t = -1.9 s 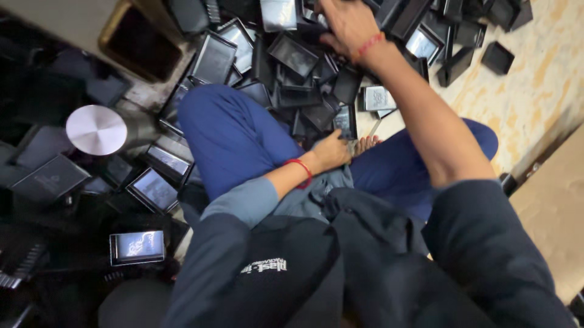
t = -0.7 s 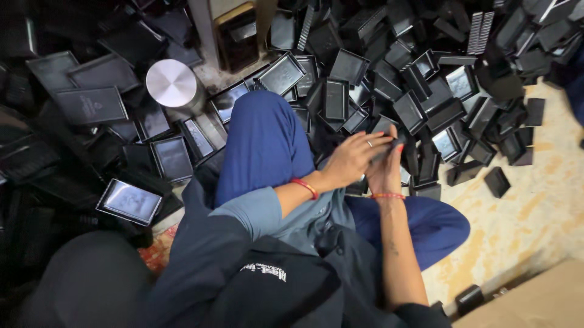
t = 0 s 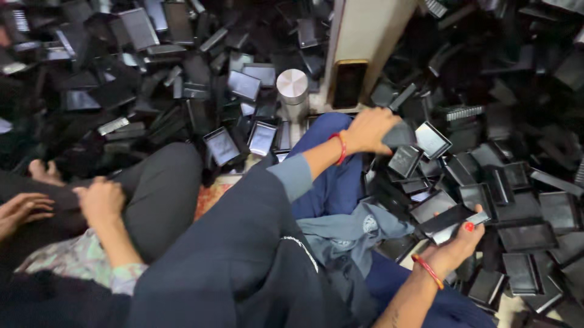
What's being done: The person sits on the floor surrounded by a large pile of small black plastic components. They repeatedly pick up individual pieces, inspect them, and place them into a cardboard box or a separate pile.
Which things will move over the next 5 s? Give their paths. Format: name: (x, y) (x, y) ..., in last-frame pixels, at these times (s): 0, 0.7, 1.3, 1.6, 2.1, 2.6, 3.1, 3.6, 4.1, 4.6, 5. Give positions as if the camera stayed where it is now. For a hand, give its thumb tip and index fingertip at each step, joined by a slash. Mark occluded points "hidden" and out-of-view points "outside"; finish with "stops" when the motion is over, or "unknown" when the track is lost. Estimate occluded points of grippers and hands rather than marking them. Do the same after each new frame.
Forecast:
black ribbed plastic case: (447, 221) (387, 204) (381, 217) (371, 226) (354, 223) (353, 224) (340, 230) (336, 232) (336, 249) (323, 221) (323, 229)
black ribbed plastic case half: hidden hidden hidden hidden hidden hidden hidden (364, 201) (371, 219) (364, 199) (368, 204)
black plastic lid: hidden hidden hidden hidden hidden hidden hidden (426, 158) (384, 224) (394, 209) (379, 207)
left hand: (386, 156)/(396, 128) (384, 183)/(386, 176) (372, 234)/(382, 208) (367, 236)/(375, 217) (363, 204)/(365, 213) (372, 214)/(383, 192) (361, 201)/(361, 207) (358, 209)/(359, 214) (375, 238)/(385, 205) (370, 206)/(370, 194) (367, 209)/(363, 201)
right hand: (469, 223)/(479, 207) (405, 199)/(401, 179) (398, 196)/(398, 209) (402, 210)/(397, 224) (373, 167)/(379, 160) (394, 210)/(400, 208) (376, 125)/(385, 112) (430, 180)/(440, 177) (394, 207)/(388, 199) (412, 206)/(404, 189) (385, 200)/(391, 185)

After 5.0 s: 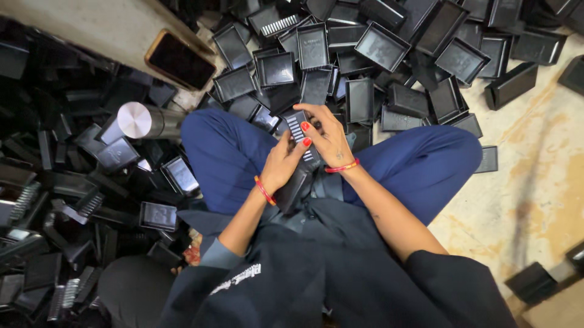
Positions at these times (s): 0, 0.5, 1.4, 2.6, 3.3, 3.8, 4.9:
black ribbed plastic case: (292, 190) hidden hidden (297, 169) (305, 156) (308, 167) (314, 151)
black ribbed plastic case half: (300, 138) (300, 114) (296, 131) (309, 123) (309, 117) (326, 134) (320, 126)
black plastic lid: (310, 132) (305, 111) (298, 142) hidden hidden hidden hidden
black plastic lid: hidden hidden hidden hidden (355, 34) (349, 123) (326, 123)
left hand: (306, 142)/(300, 135) (307, 131)/(297, 132) (280, 108)/(291, 107) (294, 127)/(312, 108) (292, 115)/(313, 102) (314, 128)/(332, 119) (295, 108)/(313, 101)
right hand: (304, 127)/(298, 108) (304, 119)/(304, 101) (292, 153)/(304, 120) (325, 70)/(325, 67) (358, 32)/outside (349, 114)/(343, 94) (322, 159)/(336, 122)

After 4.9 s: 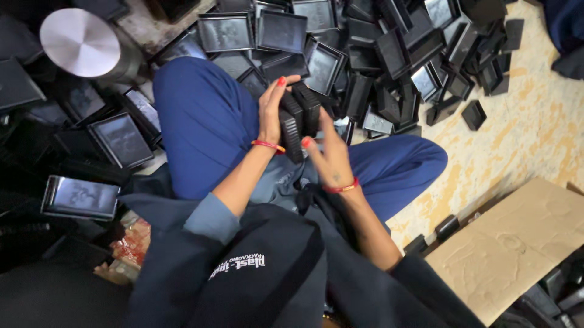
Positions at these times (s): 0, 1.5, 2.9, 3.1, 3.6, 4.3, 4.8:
black plastic case half: hidden hidden hidden hidden hidden (312, 66) (325, 81)
left hand: (282, 81)/(298, 78) (271, 83)/(284, 82) (269, 81)/(301, 78) (268, 82)/(299, 77) (263, 89)/(292, 88) (270, 89)/(293, 86) (274, 83)/(294, 82)
right hand: (303, 142)/(324, 108) (431, 165)/(451, 168) (390, 36)/(410, 10) (335, 37)/(349, 6) (303, 71)/(306, 59) (318, 64)/(315, 45) (325, 98)/(336, 77)

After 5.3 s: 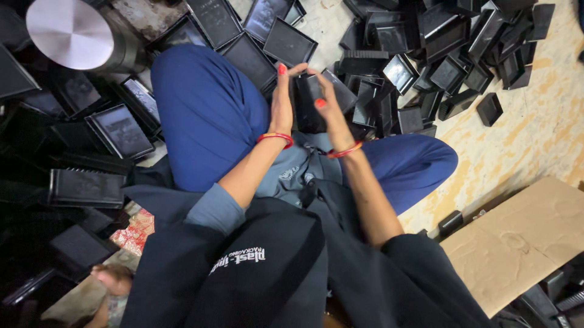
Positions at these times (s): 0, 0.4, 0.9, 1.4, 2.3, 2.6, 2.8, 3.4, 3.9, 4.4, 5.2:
glossy black plastic tray: (300, 102) (301, 101) (319, 99) (327, 133) hidden hidden hidden hidden hidden hidden hidden
black plastic case half: (312, 100) (308, 99) (330, 98) (329, 139) hidden hidden hidden hidden hidden hidden hidden
black embossed plastic lid: hidden hidden hidden (439, 205) (407, 193) (394, 183) (395, 175) (396, 185) (396, 185) (396, 185) hidden
black embossed plastic cover: hidden hidden hidden hidden hidden (402, 190) (401, 193) (417, 193) (449, 171) stops
black embossed plastic case: hidden hidden hidden (423, 158) (423, 158) (423, 158) (423, 158) (423, 158) (423, 158) (433, 144) (343, 128)
black embossed plastic lid: hidden hidden hidden (435, 147) (435, 147) (435, 147) (435, 147) (435, 147) (436, 142) (458, 149) (389, 138)
left hand: (280, 69)/(306, 67) (285, 73)/(306, 68) (311, 113)/(305, 81) (313, 143)/(318, 123) (340, 152)/(342, 139) (378, 209)/(384, 200) (375, 208)/(386, 198) (368, 202)/(377, 192) (355, 184)/(363, 173) (361, 167)/(366, 154) (343, 142)/(331, 99)
right hand: (320, 103)/(314, 70) (309, 103)/(314, 73) (317, 113)/(341, 71) (322, 151)/(354, 121) (396, 186)/(404, 188) (382, 178)/(392, 177) (368, 166)/(395, 169) (386, 185)/(414, 182) (394, 143)/(405, 121) (420, 151)/(444, 138) (334, 153)/(354, 102)

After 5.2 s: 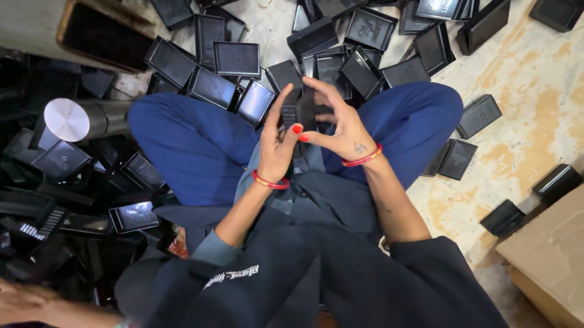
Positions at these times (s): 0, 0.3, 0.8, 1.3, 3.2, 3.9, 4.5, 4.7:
black embossed plastic case: (297, 114) (302, 122) (286, 124) (300, 109) hidden hidden hidden hidden
black embossed plastic lid: (308, 109) (306, 118) (327, 121) (316, 110) hidden hidden hidden hidden
black rectangular plastic case: hidden hidden hidden hidden hidden (300, 62) (292, 94) (281, 101)
left hand: (302, 127)/(288, 89) (315, 145)/(294, 96) (277, 113)/(283, 88) (305, 122)/(287, 89) (302, 102)/(301, 83) (306, 94)/(289, 61) (248, 134)/(241, 118) (58, 149)/(36, 137)
right hand: (302, 140)/(307, 83) (314, 116)/(311, 86) (336, 111)/(316, 77) (307, 118)/(301, 81) outside (306, 51)/(301, 48) (293, 86)/(290, 68) (286, 95)/(282, 74)

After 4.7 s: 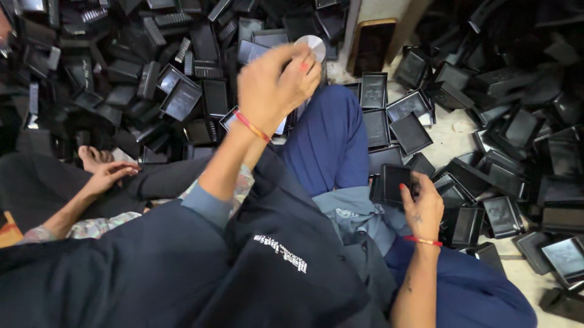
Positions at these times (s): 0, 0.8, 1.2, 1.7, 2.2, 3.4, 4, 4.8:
black rectangular plastic case: (394, 185) (392, 184) (386, 176) hidden hidden hidden hidden hidden
tiny dark piece: hidden (300, 54) (370, 132) (393, 197) (398, 200) (381, 202) (379, 203) (390, 211)
left hand: (302, 68)/(303, 51) (302, 55)/(302, 49) (364, 132)/(371, 123) (396, 195)/(405, 188) (403, 200)/(408, 195) (383, 198)/(387, 199) (382, 199)/(385, 198) (396, 215)/(402, 211)
right hand: (402, 186)/(414, 174) (395, 187)/(409, 172) (400, 185)/(405, 172) (400, 205)/(405, 199) (406, 208)/(413, 203) (392, 207)/(392, 202) (389, 208)/(389, 202) (403, 212)/(398, 196)

